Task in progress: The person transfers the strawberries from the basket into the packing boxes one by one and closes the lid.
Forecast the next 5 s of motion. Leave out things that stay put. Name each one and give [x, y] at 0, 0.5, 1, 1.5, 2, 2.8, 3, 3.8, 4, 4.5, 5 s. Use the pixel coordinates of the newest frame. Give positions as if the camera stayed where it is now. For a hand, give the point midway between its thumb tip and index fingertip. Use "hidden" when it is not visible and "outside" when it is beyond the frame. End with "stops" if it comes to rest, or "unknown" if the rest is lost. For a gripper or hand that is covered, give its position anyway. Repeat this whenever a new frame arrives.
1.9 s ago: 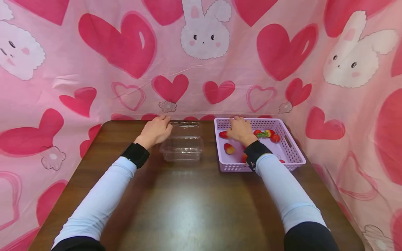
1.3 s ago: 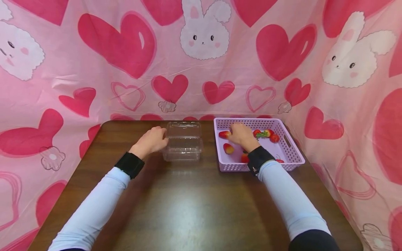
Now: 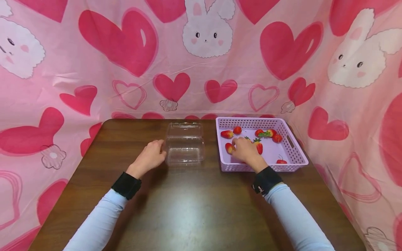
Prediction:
red and yellow strawberry: [230, 148] [230, 148] [229, 148] [229, 148] [229, 148] [229, 148] [229, 148] [228, 143] [227, 141] [222, 138] [211, 139]
right hand: [231, 150] [230, 148] [229, 150] [229, 151] [229, 151] [228, 151] [228, 151] [227, 143] [226, 144] [221, 139] [210, 141]

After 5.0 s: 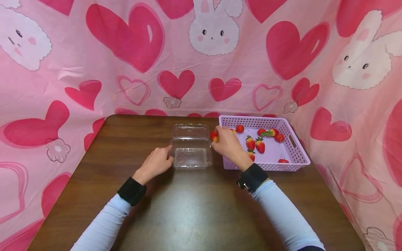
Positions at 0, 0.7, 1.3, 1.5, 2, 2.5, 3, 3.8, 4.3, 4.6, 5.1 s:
red and yellow strawberry: [214, 137] [200, 145] [190, 152] [189, 153] [187, 153] [186, 153] [181, 154] stops
right hand: [213, 139] [199, 147] [189, 154] [188, 155] [187, 155] [187, 156] [183, 157] [180, 157] [185, 152] [194, 144] [213, 141]

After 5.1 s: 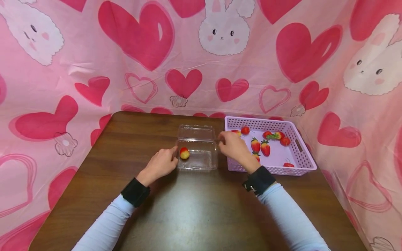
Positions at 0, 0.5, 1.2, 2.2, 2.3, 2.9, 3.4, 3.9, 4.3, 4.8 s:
red and yellow strawberry: [256, 158] [256, 158] [256, 158] [253, 159] [253, 159] [252, 158] [250, 157] [250, 156] [250, 155] [249, 152]
right hand: [219, 142] [238, 144] [251, 151] [254, 156] [253, 156] [252, 157] [251, 157] [250, 157] stops

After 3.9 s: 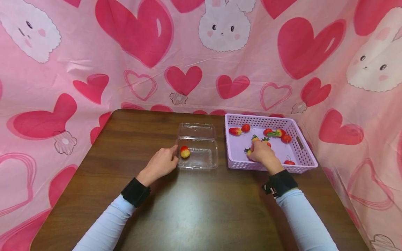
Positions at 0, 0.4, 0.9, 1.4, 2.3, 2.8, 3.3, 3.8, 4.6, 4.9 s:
red and yellow strawberry: [251, 154] [250, 153] [250, 150] [247, 145] [236, 138] [222, 140] [213, 143] [206, 147] [200, 152] [199, 153]
right hand: [251, 155] [250, 155] [249, 152] [248, 147] [235, 140] [222, 142] [211, 145] [205, 150] [198, 154] [198, 155]

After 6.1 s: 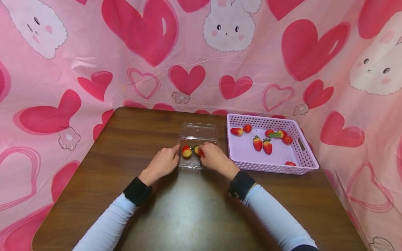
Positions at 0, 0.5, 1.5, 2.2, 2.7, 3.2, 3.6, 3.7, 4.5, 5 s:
right hand: [198, 156] [196, 156] [203, 147] [229, 137] [243, 137] [249, 141] [251, 144] stops

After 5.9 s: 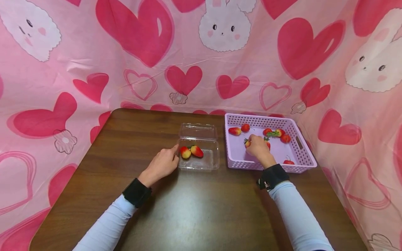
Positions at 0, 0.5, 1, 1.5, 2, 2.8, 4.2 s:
red and yellow strawberry: [249, 144] [249, 144] [249, 145] [248, 144] [247, 142] [245, 139] [236, 135]
right hand: [248, 146] [247, 146] [247, 147] [247, 145] [246, 144] [245, 141] [235, 137]

